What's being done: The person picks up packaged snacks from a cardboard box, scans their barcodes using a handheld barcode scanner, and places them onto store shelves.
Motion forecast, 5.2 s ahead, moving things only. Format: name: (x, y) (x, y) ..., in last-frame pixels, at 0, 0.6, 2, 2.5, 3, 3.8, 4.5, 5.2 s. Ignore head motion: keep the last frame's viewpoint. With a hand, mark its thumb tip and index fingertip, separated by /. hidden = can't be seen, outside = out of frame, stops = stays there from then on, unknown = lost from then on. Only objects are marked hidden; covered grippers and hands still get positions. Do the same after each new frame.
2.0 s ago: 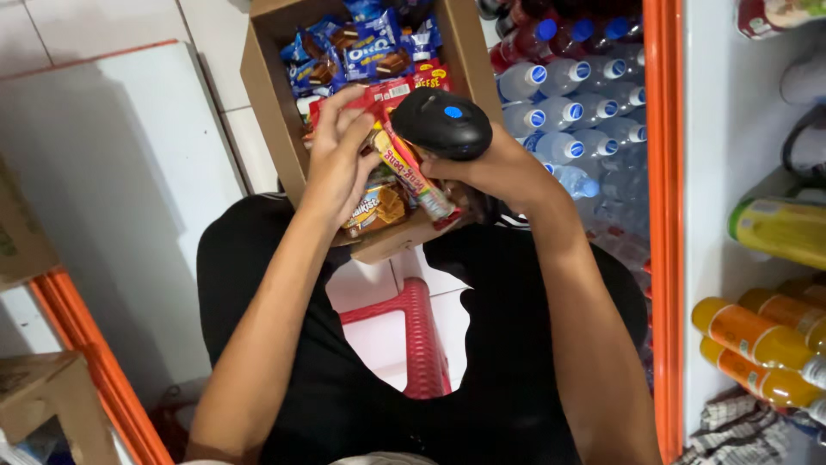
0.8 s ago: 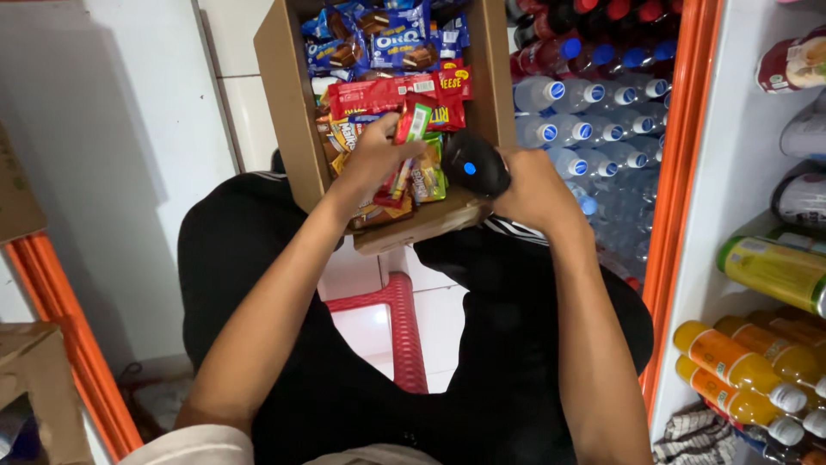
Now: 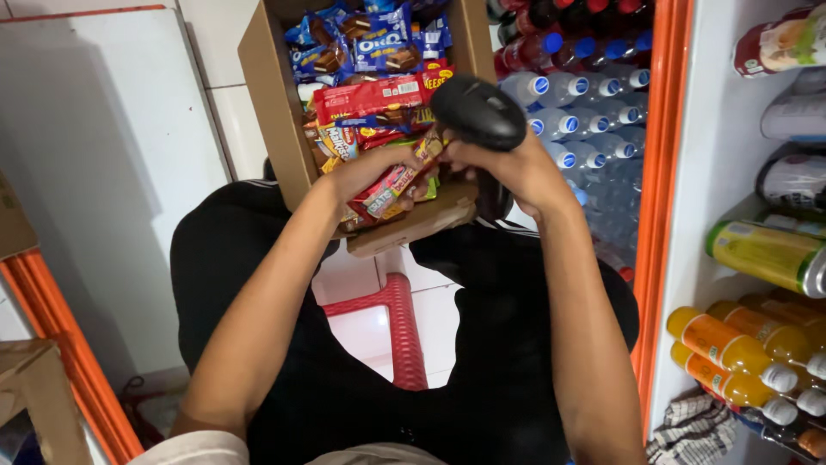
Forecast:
black handheld barcode scanner: (479, 116) (487, 63) outside (755, 139) (495, 123) (478, 134) (471, 124) (439, 185)
red wrapped snack bar: (396, 180) (376, 71) outside hidden hidden hidden hidden hidden
red wrapped snack bar: hidden hidden hidden hidden hidden (414, 174) (428, 138) (400, 99)
left hand: (419, 158)/(433, 169) (342, 77)/(331, 55) outside outside (435, 196)/(443, 186) (406, 147)/(411, 135) (426, 119)/(435, 107) (407, 113)/(402, 89)
right hand: (455, 153)/(455, 133) (451, 103)/(449, 78) (819, 276)/outside (676, 192)/(719, 144) (485, 150)/(505, 140) (454, 170)/(460, 149) (438, 154)/(445, 143) (459, 216)/(451, 174)

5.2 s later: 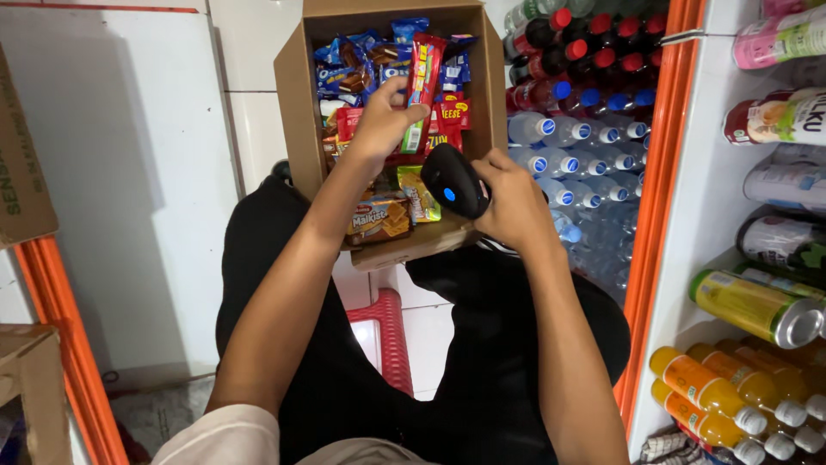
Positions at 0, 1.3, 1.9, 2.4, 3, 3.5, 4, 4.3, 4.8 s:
black handheld barcode scanner: (456, 181) (620, 161) outside outside outside outside outside (585, 154) (488, 162)
red wrapped snack bar: (419, 96) (479, 116) outside outside hidden hidden hidden hidden hidden
left hand: (425, 110)/(421, 87) (476, 156)/(485, 111) outside outside outside outside outside (512, 113)/(531, 107) (455, 193)/(470, 170)
right hand: (473, 213)/(469, 170) (572, 177)/(585, 138) outside outside outside outside (759, 308)/(775, 279) (559, 183)/(569, 165) (491, 191)/(495, 163)

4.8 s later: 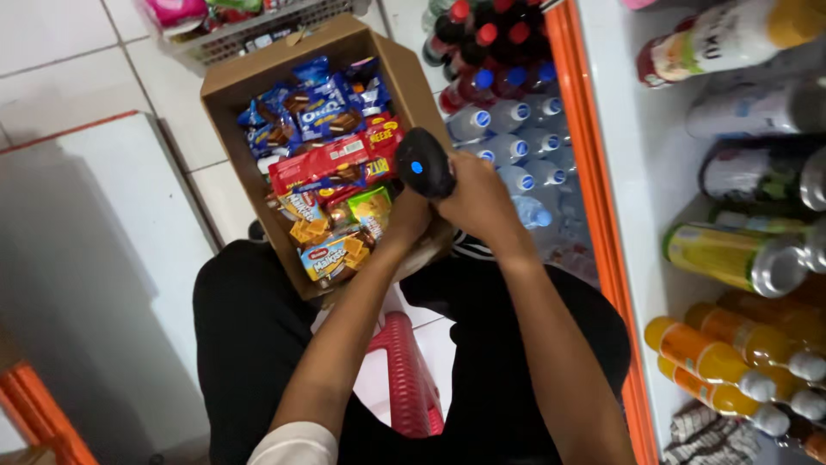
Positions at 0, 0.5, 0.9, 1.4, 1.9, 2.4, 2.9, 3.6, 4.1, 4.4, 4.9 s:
black handheld barcode scanner: (425, 163) (421, 141) (409, 174) (384, 227) (385, 221) (372, 190) (770, 225) outside (764, 417) outside outside
red wrapped snack bar: hidden (381, 194) (356, 179) (343, 178) (338, 176) (310, 190) (607, 90) hidden hidden hidden hidden
left hand: (428, 198)/(435, 171) (391, 192)/(392, 176) (334, 154)/(325, 132) (332, 157)/(329, 133) (327, 152)/(324, 130) (279, 158)/(271, 136) (662, 157)/outside unknown
right hand: (436, 189)/(432, 162) (417, 177)/(422, 158) (420, 201)/(412, 167) (408, 236)/(389, 214) (410, 232)/(391, 206) (357, 228)/(358, 206) (619, 269)/(674, 205) outside (630, 456)/(662, 388) outside outside

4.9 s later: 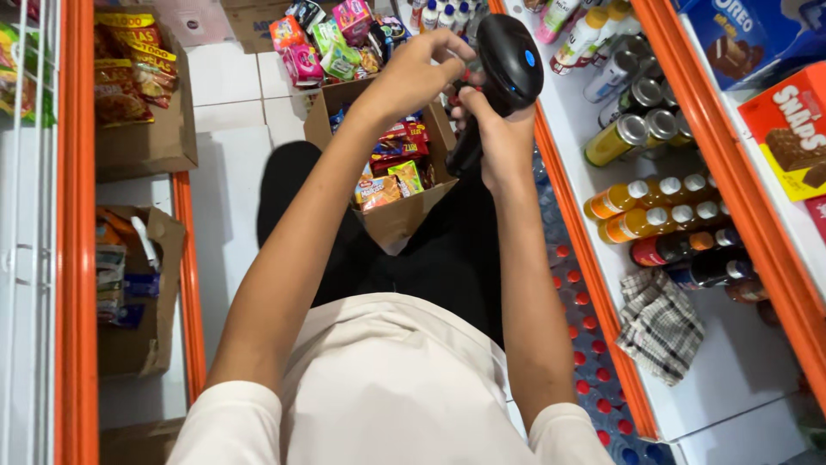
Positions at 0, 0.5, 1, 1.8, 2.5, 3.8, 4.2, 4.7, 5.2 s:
black handheld barcode scanner: (507, 67) (481, 72) (460, 49) (445, 136) (403, 136) (418, 121) (431, 107) (426, 105) (422, 124)
red wrapped snack bar: hidden hidden hidden hidden hidden hidden hidden (390, 134) (357, 139)
open cardboard box of snacks: (385, 158) (385, 158) (385, 158) (365, 161) (358, 155) (371, 131) stops
left hand: (461, 63)/(469, 54) (431, 79)/(439, 76) (413, 76)/(415, 79) (338, 188)/(328, 170) (325, 192)/(325, 176) (366, 153)/(371, 156) (427, 183)/(422, 177) (390, 136)/(383, 130) (340, 117)/(336, 111)
right hand: (463, 91)/(471, 78) (453, 98)/(460, 89) (434, 85)/(437, 78) (441, 153)/(447, 149) (405, 148)/(408, 135) (413, 135)/(417, 141) (420, 118)/(425, 118) (417, 117)/(420, 118) (405, 134)/(405, 137)

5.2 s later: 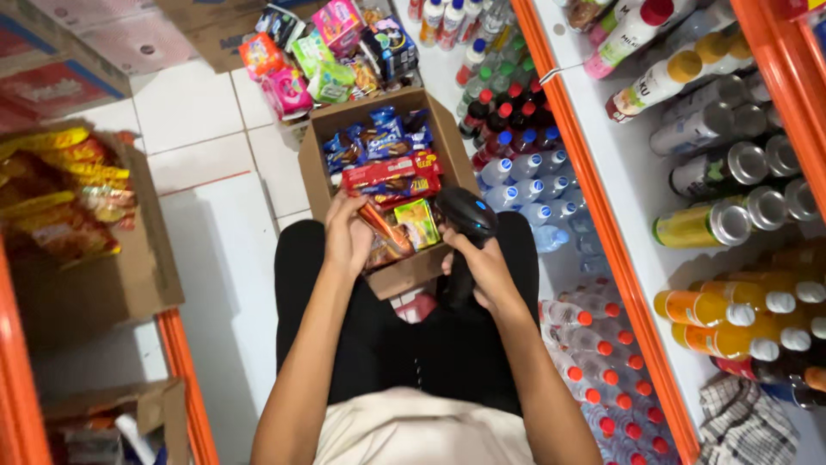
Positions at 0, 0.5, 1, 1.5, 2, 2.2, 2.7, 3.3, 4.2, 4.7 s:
black handheld barcode scanner: (466, 220) (478, 299) (525, 289) (688, 219) outside outside (717, 128) (522, 134) (469, 179) (474, 161)
red wrapped snack bar: (381, 226) (390, 244) (414, 258) (605, 227) outside outside outside hidden hidden hidden
left hand: (357, 203)/(350, 191) (386, 206)/(430, 205) (418, 213)/(460, 229) (615, 271)/(640, 212) (803, 3)/outside outside outside (566, 43)/(582, 24) (471, 240)/(461, 224) (440, 209)/(445, 204)
right hand: (446, 238)/(443, 233) (483, 323)/(479, 293) (526, 332)/(535, 300) (622, 238)/(631, 216) outside outside (658, 130)/(664, 124) (496, 164)/(498, 152) (479, 206)/(478, 181) (470, 186)/(477, 163)

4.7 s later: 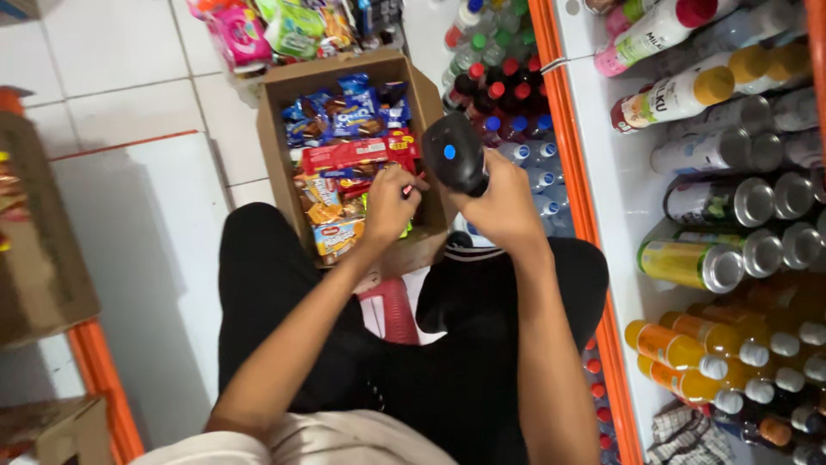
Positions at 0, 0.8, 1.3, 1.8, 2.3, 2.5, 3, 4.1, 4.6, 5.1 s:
black handheld barcode scanner: (456, 155) (518, 216) (526, 329) (598, 333) outside outside (681, 173) (496, 179) (493, 173) (462, 190)
red wrapped snack bar: (409, 190) (428, 255) (421, 130) (479, 283) outside outside outside hidden hidden hidden
left hand: (414, 191)/(421, 186) (433, 206)/(450, 196) (342, 99)/(345, 86) (448, 251)/(453, 241) outside unknown
right hand: (448, 186)/(459, 157) (462, 241)/(471, 222) (495, 338)/(493, 322) (570, 339)/(532, 304) outside outside (636, 185)/(634, 160) (498, 203)/(497, 178) (505, 203)/(500, 170) (476, 216)/(477, 190)

